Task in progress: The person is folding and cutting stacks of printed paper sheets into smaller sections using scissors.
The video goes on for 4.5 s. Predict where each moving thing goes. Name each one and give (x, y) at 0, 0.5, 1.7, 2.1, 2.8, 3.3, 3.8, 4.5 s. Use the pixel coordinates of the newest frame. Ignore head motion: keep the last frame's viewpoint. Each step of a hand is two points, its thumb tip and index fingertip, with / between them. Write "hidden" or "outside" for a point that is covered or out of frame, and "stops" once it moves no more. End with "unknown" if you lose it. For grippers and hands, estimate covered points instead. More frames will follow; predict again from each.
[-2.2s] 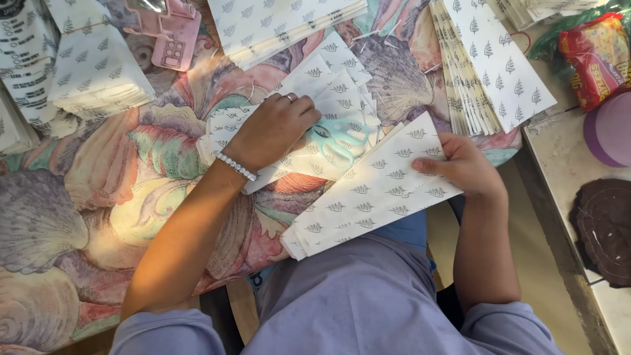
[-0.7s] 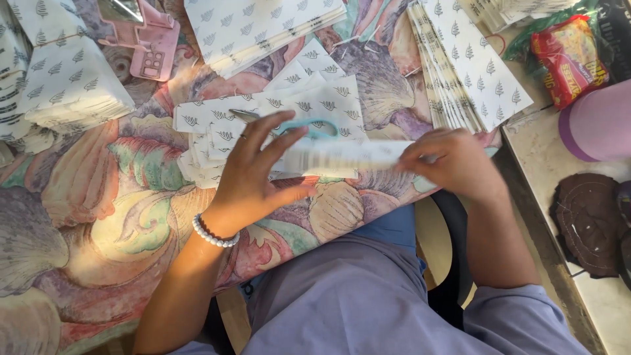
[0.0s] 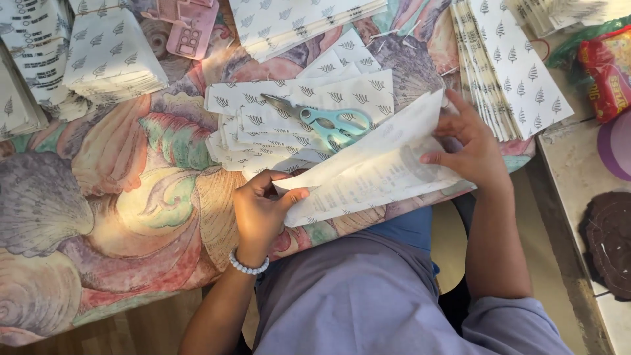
bunch of folded leaf-print papers: (373, 170) (385, 184) (376, 210) (378, 204) (381, 207) (391, 215) (382, 153) (395, 163)
left hand: (305, 190)/(290, 182) (277, 196)/(296, 192) (306, 222)/(305, 208) (283, 220)/(286, 185) (325, 214)/(327, 189) (323, 213)/(331, 205) (323, 151)/(326, 143) (295, 112)/(318, 106)
right hand: (421, 154)/(456, 85) (544, 170)/(539, 151) (612, 211)/(575, 186) (467, 172)/(469, 166) (449, 196)/(430, 183) (443, 239)/(441, 194) (431, 190)/(445, 116) (433, 158)/(437, 136)

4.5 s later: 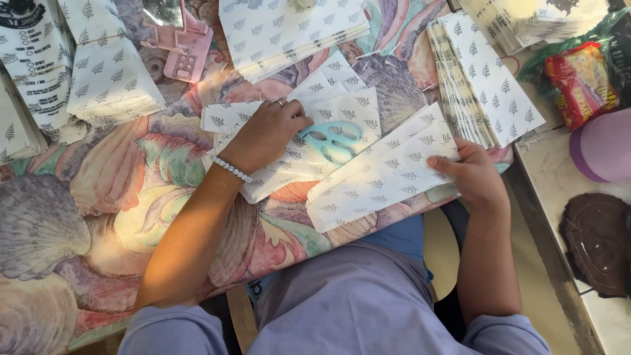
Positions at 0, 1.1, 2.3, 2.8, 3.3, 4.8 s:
bunch of folded leaf-print papers: (385, 173) (327, 119) stops
bunch of folded leaf-print papers: (493, 79) (488, 69) (363, 208) (365, 202) (368, 202) (369, 210)
left hand: (288, 128)/(309, 121) (285, 153)/(303, 127) (305, 210)/(305, 207) (305, 211)/(291, 207) (263, 217)/(286, 214) (305, 232)/(302, 220)
right hand: (420, 167)/(422, 146) (481, 101)/(486, 95) (394, 179)/(396, 176) (419, 172)/(430, 146) (535, 172)/(540, 173) (538, 217)/(504, 196)

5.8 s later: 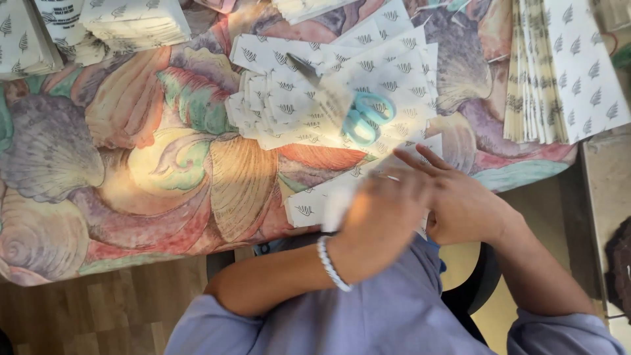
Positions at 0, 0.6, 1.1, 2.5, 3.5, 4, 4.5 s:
light blue scissors: (350, 104) (350, 104) (356, 107) (330, 39) (309, 55) (513, 179) (328, 77)
bunch of folded leaf-print papers: (353, 189) (392, 193) (433, 171) (349, 101) (331, 94) (331, 90) (333, 50)
left hand: (409, 195)/(417, 173) (354, 190)/(358, 180) (348, 119)/(358, 96) (308, 74)/(303, 48) (291, 83)/(280, 64) (450, 165)/(465, 140) (316, 95)/(304, 77)
right hand: (430, 217)/(398, 206) (446, 201)/(475, 131) (486, 165)/(483, 149) (399, 119)/(399, 101) (384, 80)/(386, 64) (394, 79)/(407, 67) (383, 79)/(386, 69)

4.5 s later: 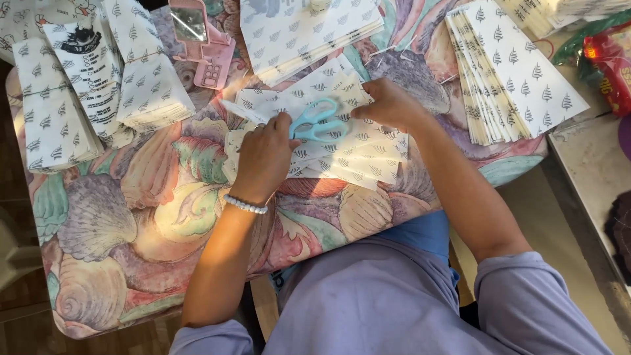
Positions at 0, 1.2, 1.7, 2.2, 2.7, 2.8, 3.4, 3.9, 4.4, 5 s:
light blue scissors: (309, 123) (279, 96) (325, 130) (324, 130) (315, 132) stops
bunch of folded leaf-print papers: (311, 102) (316, 118) stops
bunch of folded leaf-print papers: (527, 69) (527, 69) (525, 66) (517, 68) (365, 198) (362, 197) (379, 201) (386, 200) (387, 218) (385, 217)
left hand: (299, 140)/(287, 127) (277, 125)/(264, 116) (302, 138)/(309, 117) (298, 139)/(302, 124) (333, 235)/(323, 179) (329, 227)/(326, 197) (317, 207)/(307, 203) (294, 212)/(307, 210) (323, 257)/(309, 201) (327, 244)/(323, 223)
right hand: (359, 116)/(361, 107) (364, 104)/(363, 98) (476, 87)/(502, 62) (502, 90)/(504, 101) (394, 198)/(392, 197) (393, 194)/(389, 194) (444, 171)/(454, 157) (571, 184)/(556, 171) (484, 203)/(472, 183) (589, 226)/(551, 196)

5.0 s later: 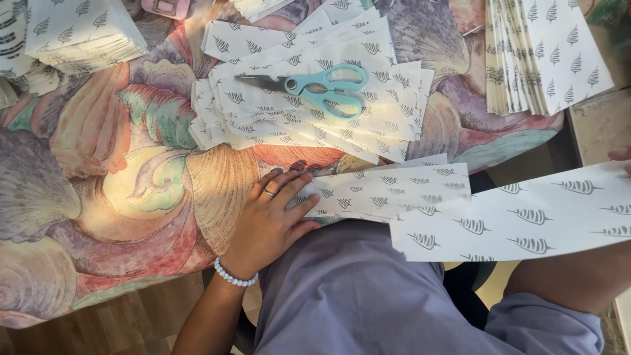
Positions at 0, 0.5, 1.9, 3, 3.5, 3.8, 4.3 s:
light blue scissors: (309, 87) (309, 87) (295, 86) (329, 59) (313, 95) (296, 72) outside
bunch of folded leaf-print papers: (389, 192) (397, 195) (365, 136) (309, 94) (392, 113) (399, 146) (397, 152)
left hand: (322, 220)/(317, 197) (322, 219)/(295, 173) (284, 90)/(289, 68) (306, 72)/(301, 47) (286, 108)/(286, 90) (271, 93)/(265, 61) (313, 24)/(303, 7)
right hand: (609, 209)/(576, 176) (504, 184)/(463, 182) (432, 120)/(424, 108) (363, 68)/(356, 27) (428, 58)/outside (408, 83)/(409, 82) (405, 96)/(393, 71)

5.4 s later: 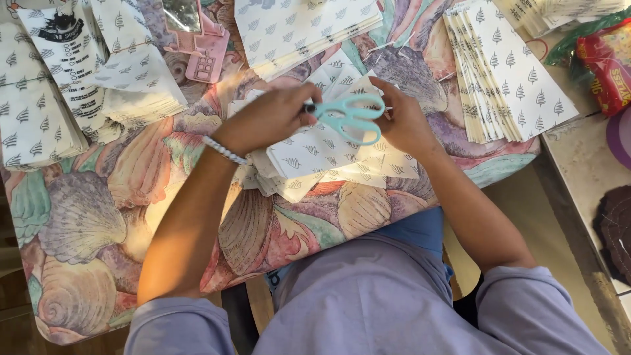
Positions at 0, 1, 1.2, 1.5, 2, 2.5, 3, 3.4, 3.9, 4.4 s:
light blue scissors: (340, 113) (317, 109) (314, 88) (297, 26) (317, 188) (327, 195) (343, 193) (331, 134) (317, 161) (287, 173)
bunch of folded leaf-print papers: (317, 143) (326, 127) (321, 123) (321, 118) (329, 130) (316, 125) (313, 123) (323, 109) (302, 120) (275, 134)
left hand: (315, 124)/(314, 106) (287, 123)/(291, 119) (281, 105)/(282, 106) (272, 59)/(275, 55) (310, 122)/(311, 122) (312, 206)/(315, 184) (321, 185)/(334, 177) (335, 163)/(337, 116) (306, 173)/(316, 137) (275, 186)/(293, 151)
right hand: (373, 113)/(370, 79) (379, 102)/(378, 65) (378, 104)/(379, 69) (373, 109)/(371, 82) (377, 106)/(387, 65) (376, 108)/(379, 70) (374, 108)/(375, 71) (378, 107)/(377, 67) (331, 153)/(290, 89) (311, 155)/(286, 112)

